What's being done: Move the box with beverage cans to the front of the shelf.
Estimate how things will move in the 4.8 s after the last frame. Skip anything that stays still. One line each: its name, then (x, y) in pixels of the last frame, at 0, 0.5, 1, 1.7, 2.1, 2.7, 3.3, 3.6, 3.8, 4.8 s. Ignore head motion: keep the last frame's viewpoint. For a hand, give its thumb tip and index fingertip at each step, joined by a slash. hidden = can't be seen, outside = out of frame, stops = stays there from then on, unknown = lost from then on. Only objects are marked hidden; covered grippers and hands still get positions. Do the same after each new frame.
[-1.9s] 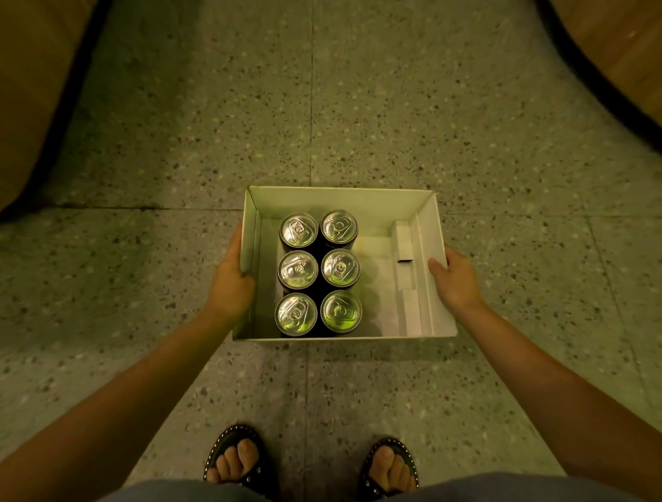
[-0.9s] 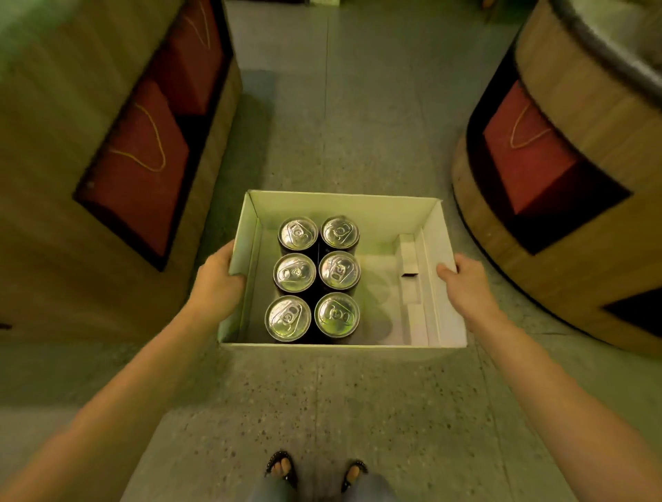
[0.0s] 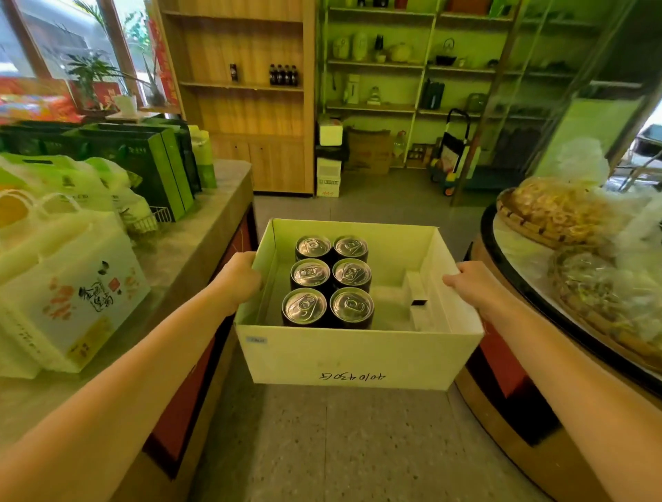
white cardboard box: (358, 308) (370, 185) (343, 130) (306, 98) (276, 96) (239, 88) (209, 92) (201, 100) (204, 111) (221, 191)
black Pepsi can: (313, 252) (336, 158) (321, 112) (288, 88) (258, 87) (222, 82) (197, 88) (194, 99) (197, 111) (217, 191)
black Pepsi can: (350, 252) (360, 157) (336, 112) (299, 86) (268, 86) (231, 80) (205, 87) (202, 99) (205, 112) (224, 191)
black Pepsi can: (310, 277) (339, 170) (322, 119) (290, 93) (261, 91) (226, 86) (198, 91) (193, 102) (196, 114) (215, 194)
black Pepsi can: (352, 277) (364, 168) (339, 118) (302, 90) (271, 89) (235, 82) (207, 89) (200, 100) (203, 111) (220, 191)
black Pepsi can: (304, 309) (340, 184) (323, 126) (292, 98) (263, 96) (228, 91) (200, 95) (191, 104) (193, 116) (213, 196)
black Pepsi can: (352, 309) (368, 180) (341, 124) (305, 94) (274, 92) (238, 86) (209, 92) (199, 103) (201, 115) (219, 195)
left hand: (260, 279)/(269, 264) (305, 175)/(304, 168) (298, 125)/(297, 120) (274, 95)/(272, 93) (248, 91)/(246, 90) (215, 86)/(212, 84) (188, 93)/(187, 91) (184, 103)/(184, 101) (187, 116)/(188, 114) (207, 194)/(210, 192)
right hand: (442, 278)/(441, 285) (416, 164)/(415, 168) (375, 119)/(376, 122) (325, 89)/(325, 90) (291, 88)/(291, 89) (251, 82)/(251, 83) (225, 89)/(226, 91) (221, 103)/(222, 105) (223, 114)/(225, 116) (238, 194)/(239, 195)

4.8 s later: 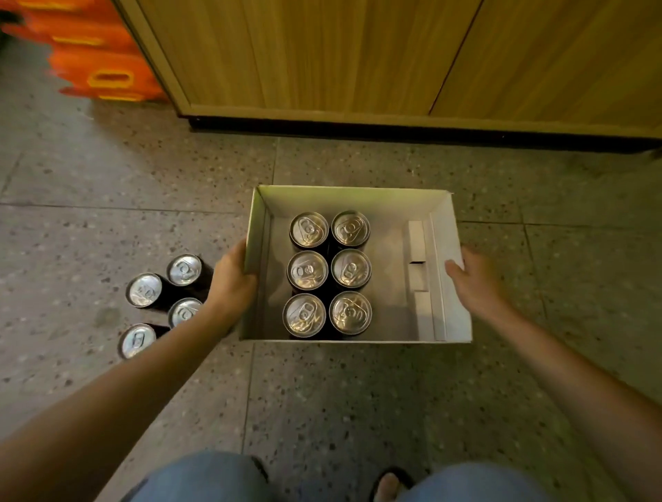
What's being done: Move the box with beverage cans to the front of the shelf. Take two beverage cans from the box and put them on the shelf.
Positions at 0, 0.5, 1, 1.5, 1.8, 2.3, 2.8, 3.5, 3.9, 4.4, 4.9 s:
white cardboard box: (355, 266) (347, 292) stops
black Pepsi can: (309, 233) (307, 263) (306, 263) (306, 258) (308, 255) (307, 249) hidden hidden hidden hidden hidden
black Pepsi can: (350, 232) (342, 263) (341, 262) (342, 261) (342, 259) (343, 252) hidden hidden hidden hidden hidden
black Pepsi can: (307, 272) (305, 298) stops
black Pepsi can: (351, 271) (342, 298) stops
black Pepsi can: (305, 315) (303, 337) stops
black Pepsi can: (351, 313) (342, 335) stops
left hand: (251, 272)/(261, 242) (263, 294)/(265, 266) (310, 274)/(293, 238) (324, 278)/(313, 247) (325, 280)/(314, 243) (325, 273)/(318, 238) unknown
right hand: (447, 257)/(442, 251) (426, 283)/(424, 283) (359, 272)/(365, 241) (328, 279)/(333, 245) (331, 277)/(331, 250) (329, 277)/(334, 242) unknown

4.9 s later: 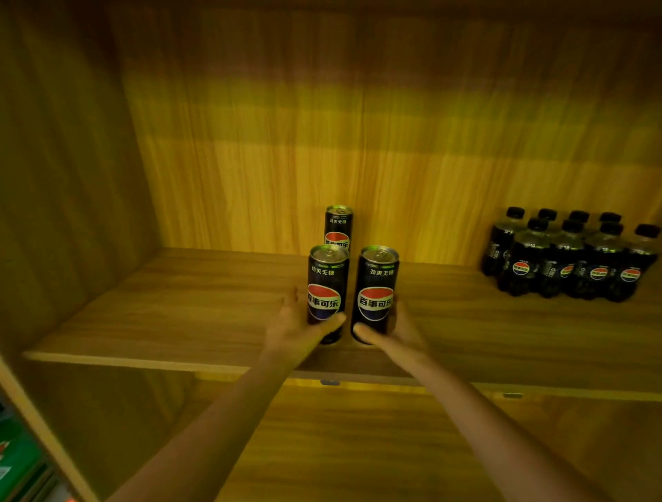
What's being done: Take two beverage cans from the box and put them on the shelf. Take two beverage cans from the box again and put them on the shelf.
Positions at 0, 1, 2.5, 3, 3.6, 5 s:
black Pepsi can: (327, 295) (334, 270) hidden hidden hidden hidden
black Pepsi can: (375, 295) (368, 271) hidden hidden hidden hidden
left hand: (347, 325)/(308, 296) (344, 306)/(306, 285) outside outside outside outside
right hand: (350, 329)/(377, 298) (347, 310)/(375, 293) outside outside outside outside

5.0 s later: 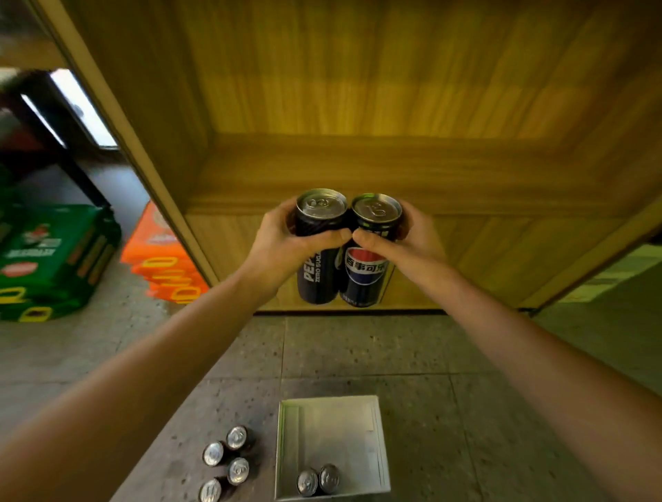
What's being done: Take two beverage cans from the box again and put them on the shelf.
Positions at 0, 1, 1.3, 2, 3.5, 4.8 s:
black Pepsi can: (321, 246) outside outside outside outside outside
black Pepsi can: (369, 250) outside outside outside outside outside
left hand: (349, 225)/(338, 191) outside outside outside outside outside
right hand: (352, 226)/(367, 193) outside outside outside outside outside

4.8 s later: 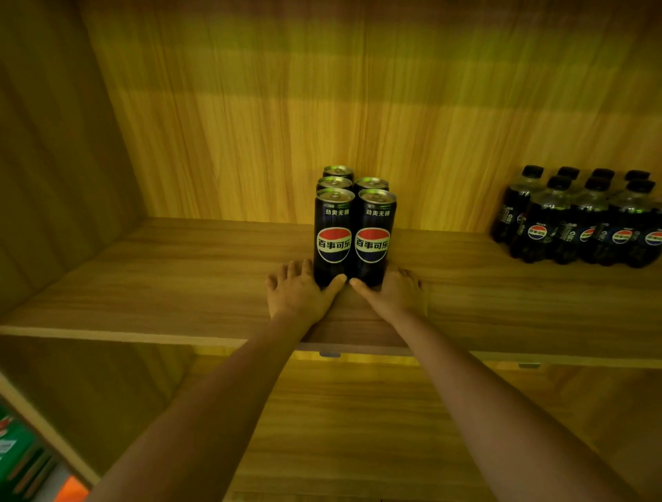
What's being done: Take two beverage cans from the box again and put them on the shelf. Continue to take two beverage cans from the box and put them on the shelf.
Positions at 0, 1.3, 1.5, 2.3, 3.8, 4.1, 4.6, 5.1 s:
black Pepsi can: (333, 239) hidden hidden hidden hidden (335, 208) stops
black Pepsi can: (372, 240) hidden hidden hidden hidden (375, 208) stops
black Pepsi can: hidden outside outside outside outside hidden hidden (318, 278)
black Pepsi can: hidden outside outside outside outside hidden hidden (380, 277)
left hand: (342, 275)/(303, 257) outside outside outside outside unknown
right hand: (351, 277)/(384, 266) outside outside outside outside outside outside/(335, 353) (365, 265)/(386, 214)

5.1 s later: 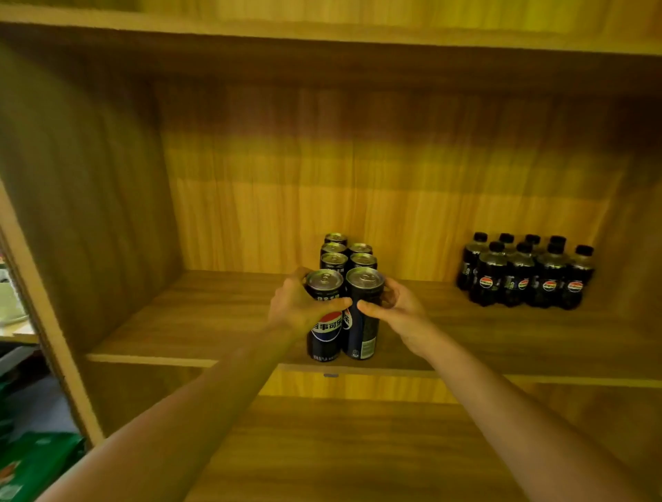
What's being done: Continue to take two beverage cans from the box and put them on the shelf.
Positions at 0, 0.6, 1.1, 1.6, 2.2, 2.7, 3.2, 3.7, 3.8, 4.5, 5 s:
black Pepsi can: (325, 316) (330, 310) (329, 311) (329, 310) (329, 310) (332, 304) stops
black Pepsi can: (362, 315) (363, 313) (365, 310) (362, 311) (363, 310) (363, 306) stops
left hand: (351, 300)/(321, 277) (353, 297)/(324, 278) (342, 337)/(317, 308) (336, 340)/(314, 320) (337, 344)/(317, 315) (342, 332)/(316, 304) (338, 330)/(313, 305) (306, 343)/(277, 303) (285, 354)/(256, 307) outside outside
right hand: (354, 308)/(367, 274) (357, 306)/(365, 277) (353, 323)/(374, 296) (354, 347)/(370, 316) (346, 343)/(366, 327) (351, 335)/(374, 311) (348, 331)/(371, 311) (351, 340)/(376, 300) (332, 348)/(351, 300) outside/(73, 413) outside

